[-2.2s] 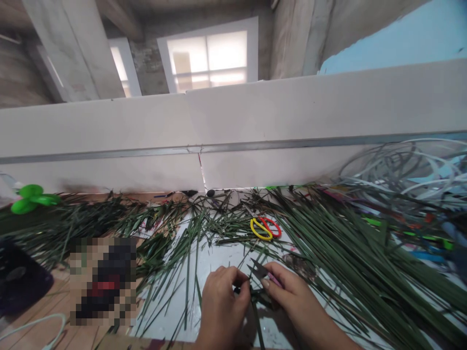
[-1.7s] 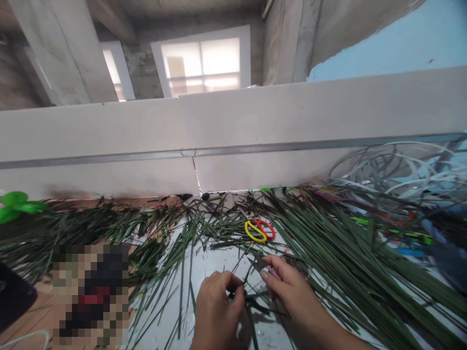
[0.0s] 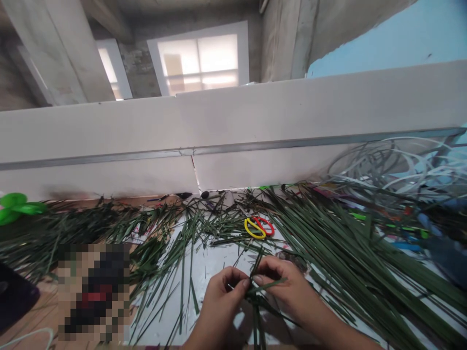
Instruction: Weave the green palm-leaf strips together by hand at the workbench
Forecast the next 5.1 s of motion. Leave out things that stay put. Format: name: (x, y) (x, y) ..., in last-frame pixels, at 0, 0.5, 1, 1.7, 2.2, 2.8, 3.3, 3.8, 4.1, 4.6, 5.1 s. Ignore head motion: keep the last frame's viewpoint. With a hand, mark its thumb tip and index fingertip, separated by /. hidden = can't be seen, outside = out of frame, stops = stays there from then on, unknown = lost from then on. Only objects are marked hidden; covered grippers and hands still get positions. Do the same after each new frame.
woven green palm-leaf piece: (253, 293) (252, 293) (249, 289) (247, 279) (257, 279) (237, 255) (255, 278) (256, 284) (256, 284) (254, 279) (254, 278)
left hand: (250, 281)/(248, 286) (249, 283)/(246, 287) (244, 276)/(241, 282) (239, 266)/(237, 274) (251, 280)/(247, 276) (230, 258)/(232, 263) (248, 284)/(249, 288) (249, 279)/(250, 280) (253, 275)/(249, 281) (246, 267)/(244, 262) (242, 265)/(235, 265)
right hand: (255, 278)/(257, 282) (256, 281)/(256, 282) (256, 276)/(254, 281) (264, 270)/(256, 270) (271, 257)/(262, 258) (267, 263)/(258, 248) (257, 270)/(254, 267) (258, 275)/(256, 276) (257, 276)/(257, 275) (258, 272)/(260, 273) (257, 272)/(258, 271)

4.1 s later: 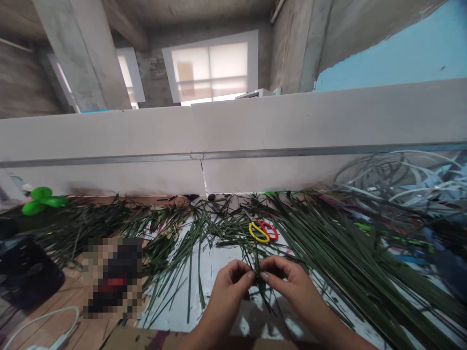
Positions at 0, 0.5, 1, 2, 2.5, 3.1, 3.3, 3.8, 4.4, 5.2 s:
woven green palm-leaf piece: (260, 281) (258, 276) (258, 276) (259, 288) (260, 291) (261, 295) (261, 295) (259, 290) (258, 293) (260, 294)
left hand: (257, 273)/(253, 279) (251, 265)/(249, 261) (247, 263)/(241, 263) (261, 277)/(251, 271) (262, 280)/(255, 278) (263, 287)/(256, 287) (265, 286)/(257, 286) (262, 277)/(251, 277) (261, 287)/(256, 284) (261, 289)/(257, 285)
right hand: (261, 274)/(261, 273) (261, 270)/(263, 272) (261, 271)/(262, 270) (260, 279)/(264, 281) (260, 274)/(258, 279) (258, 280)/(258, 281) (257, 280)/(258, 280) (260, 273)/(256, 270) (260, 275)/(257, 272) (262, 284)/(259, 277)

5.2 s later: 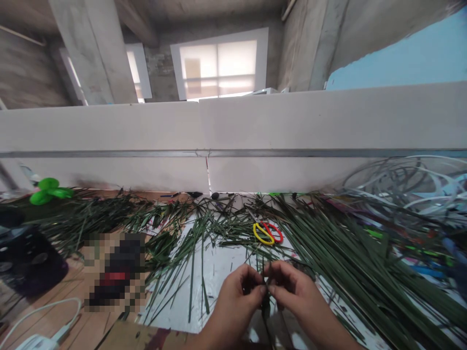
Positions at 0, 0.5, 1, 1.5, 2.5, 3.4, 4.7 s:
left hand: (266, 292)/(262, 288) (272, 290)/(264, 290) (270, 281)/(258, 280) (268, 278)/(257, 283) (262, 285)/(257, 280) (256, 283)/(267, 286) (258, 284)/(267, 283)
right hand: (268, 288)/(265, 280) (266, 282)/(261, 271) (265, 279)/(266, 278) (267, 281)/(265, 282) (262, 288)/(264, 286) (268, 291)/(267, 286) (272, 287)/(272, 284)

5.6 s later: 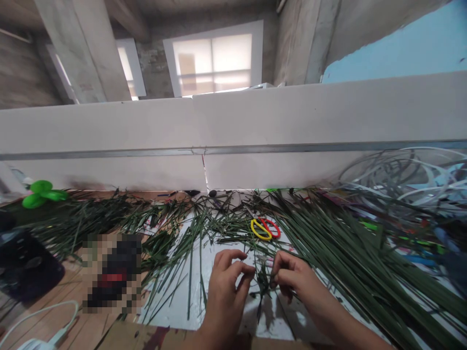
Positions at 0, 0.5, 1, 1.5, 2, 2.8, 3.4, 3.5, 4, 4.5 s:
woven green palm-leaf piece: (263, 280) (265, 277) (271, 279) (266, 273) (265, 268) (265, 237) (256, 243) stops
left hand: (248, 272)/(255, 276) (246, 274)/(250, 277) (250, 283)/(255, 288) (249, 264)/(246, 271) (247, 249)/(243, 258) (255, 230)/(249, 229) (250, 236)/(245, 234) (247, 234)/(243, 234) (245, 233)/(240, 235) (257, 239)/(247, 241)
right hand: (277, 279)/(277, 276) (281, 275)/(279, 272) (283, 269)/(282, 268) (276, 271)/(273, 266) (268, 262)/(274, 268) (277, 230)/(274, 225) (268, 249)/(265, 255) (268, 249)/(266, 255) (270, 251)/(267, 250) (267, 253)/(259, 250)

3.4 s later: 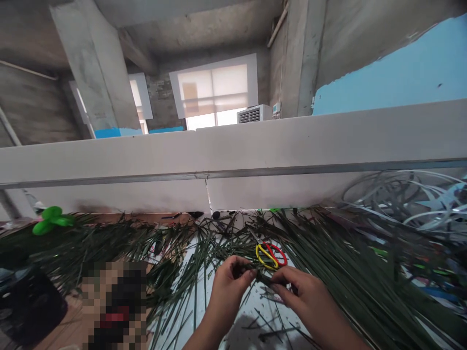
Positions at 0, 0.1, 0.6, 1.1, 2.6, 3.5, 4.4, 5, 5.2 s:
woven green palm-leaf piece: (263, 278) (262, 278) (263, 276) (263, 278) (265, 287) (267, 279) (264, 285) (258, 295) (258, 297)
left hand: (256, 271)/(252, 268) (253, 269)/(249, 267) (251, 267)/(246, 268) (264, 275)/(254, 276) (263, 295)/(262, 275) (255, 265)/(242, 253) (248, 261)/(256, 279) (245, 258)/(250, 280) (251, 262)/(254, 282)
right hand: (276, 285)/(273, 291) (276, 285)/(274, 292) (278, 288)/(274, 286) (275, 289)/(267, 286) (269, 292)/(265, 287) (274, 280)/(273, 276) (275, 293)/(269, 287) (270, 293)/(268, 299) (270, 294)/(269, 301)

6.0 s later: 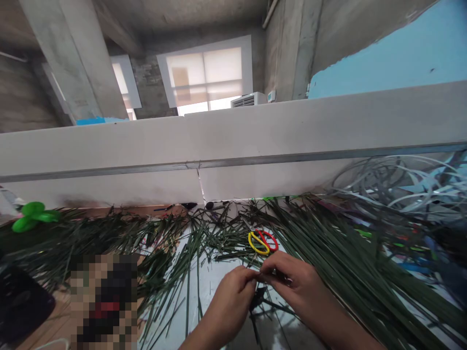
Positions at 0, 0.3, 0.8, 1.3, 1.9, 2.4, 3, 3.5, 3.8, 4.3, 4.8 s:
woven green palm-leaf piece: (258, 295) (259, 296) (261, 291) (258, 288) (260, 287) (259, 287) (259, 288) (260, 287) (259, 286) (260, 274) (261, 271)
left hand: (254, 281)/(268, 290) (262, 278)/(264, 303) (257, 274)/(263, 277) (259, 275)/(261, 276) (255, 283)/(257, 278) (251, 280)/(261, 279) (254, 277)/(256, 281) (255, 278)/(258, 284) (255, 275)/(258, 279) (249, 270)/(253, 275) (246, 267)/(250, 273)
right hand: (263, 273)/(262, 280) (264, 273)/(257, 262) (261, 273)/(265, 282) (260, 287)/(261, 292) (260, 284)/(259, 282) (258, 281)/(263, 282) (259, 282)/(259, 278) (267, 274)/(266, 271) (264, 276)/(261, 276) (265, 272)/(265, 273) (269, 269)/(271, 273)

